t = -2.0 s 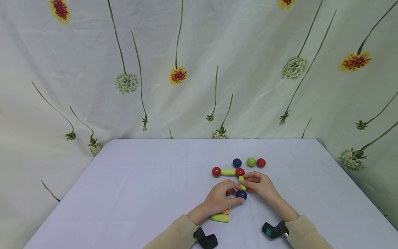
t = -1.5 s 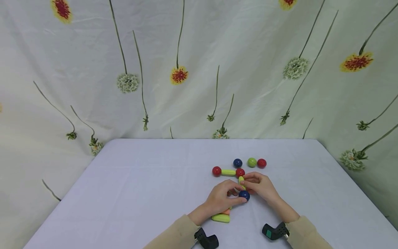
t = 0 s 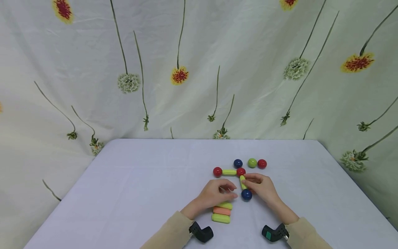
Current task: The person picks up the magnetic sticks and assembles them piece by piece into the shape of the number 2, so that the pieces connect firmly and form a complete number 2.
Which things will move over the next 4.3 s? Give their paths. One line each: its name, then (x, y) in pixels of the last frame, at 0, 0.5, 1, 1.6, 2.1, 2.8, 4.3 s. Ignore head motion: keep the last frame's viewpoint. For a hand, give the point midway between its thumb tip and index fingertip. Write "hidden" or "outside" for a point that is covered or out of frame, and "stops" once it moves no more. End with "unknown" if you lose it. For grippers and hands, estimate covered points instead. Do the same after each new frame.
lime green magnetic stick: (226, 205) (226, 205) (225, 205) (227, 202) (230, 197) (234, 196) (235, 195)
left hand: (229, 192) (220, 196) (219, 199) (220, 199) (222, 195) (226, 194) (227, 193)

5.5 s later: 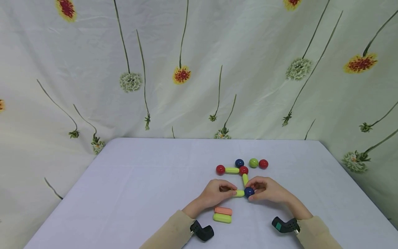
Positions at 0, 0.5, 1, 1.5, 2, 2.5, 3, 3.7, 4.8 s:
blue magnetic ball: (239, 163) (239, 163) (239, 163) (239, 163) (239, 163) (239, 162) (239, 162) (237, 158) (225, 184)
left hand: (229, 190) (225, 184) (221, 168) (228, 158) (231, 158) (234, 160) (232, 161) (230, 156) (218, 181)

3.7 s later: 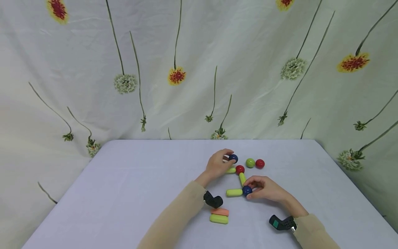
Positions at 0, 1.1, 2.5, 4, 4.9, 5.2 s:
lime green magnetic stick: (234, 193) (234, 192) (234, 191) (232, 186) stops
blue magnetic ball: (233, 158) (221, 184) (221, 191) (220, 186) stops
left hand: (226, 156) (215, 182) (213, 191) (212, 184) stops
right hand: (237, 190) (237, 190) (237, 189) (237, 183) (232, 179) (224, 190)

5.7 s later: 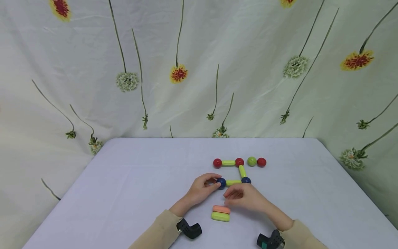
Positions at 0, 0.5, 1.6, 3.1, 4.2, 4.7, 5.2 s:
orange magnetic stick: (221, 209) (221, 209) (223, 210) (227, 198) (226, 196) (225, 196) (223, 196)
right hand: (217, 199) (215, 203) (214, 208) (219, 195) (220, 192) (218, 192) (216, 192)

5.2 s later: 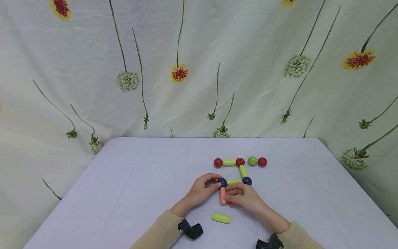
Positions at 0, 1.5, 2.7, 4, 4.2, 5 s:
red magnetic ball: (262, 162) (262, 162) (262, 162) (263, 164) (261, 165) (249, 169)
right hand: (217, 192) (249, 163) (255, 159) (256, 162) (253, 162) (240, 167)

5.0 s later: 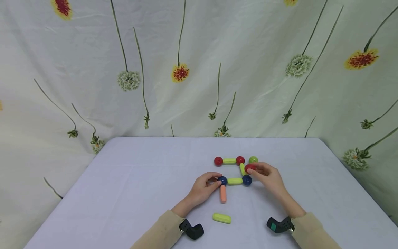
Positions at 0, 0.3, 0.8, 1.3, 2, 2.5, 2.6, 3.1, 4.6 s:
red magnetic ball: (250, 169) (247, 171) (239, 179) (231, 194) (227, 204) (225, 205) stops
right hand: (241, 166) (238, 169) (231, 178) (223, 192) (219, 202) (216, 202) (216, 202) (215, 203) (220, 206)

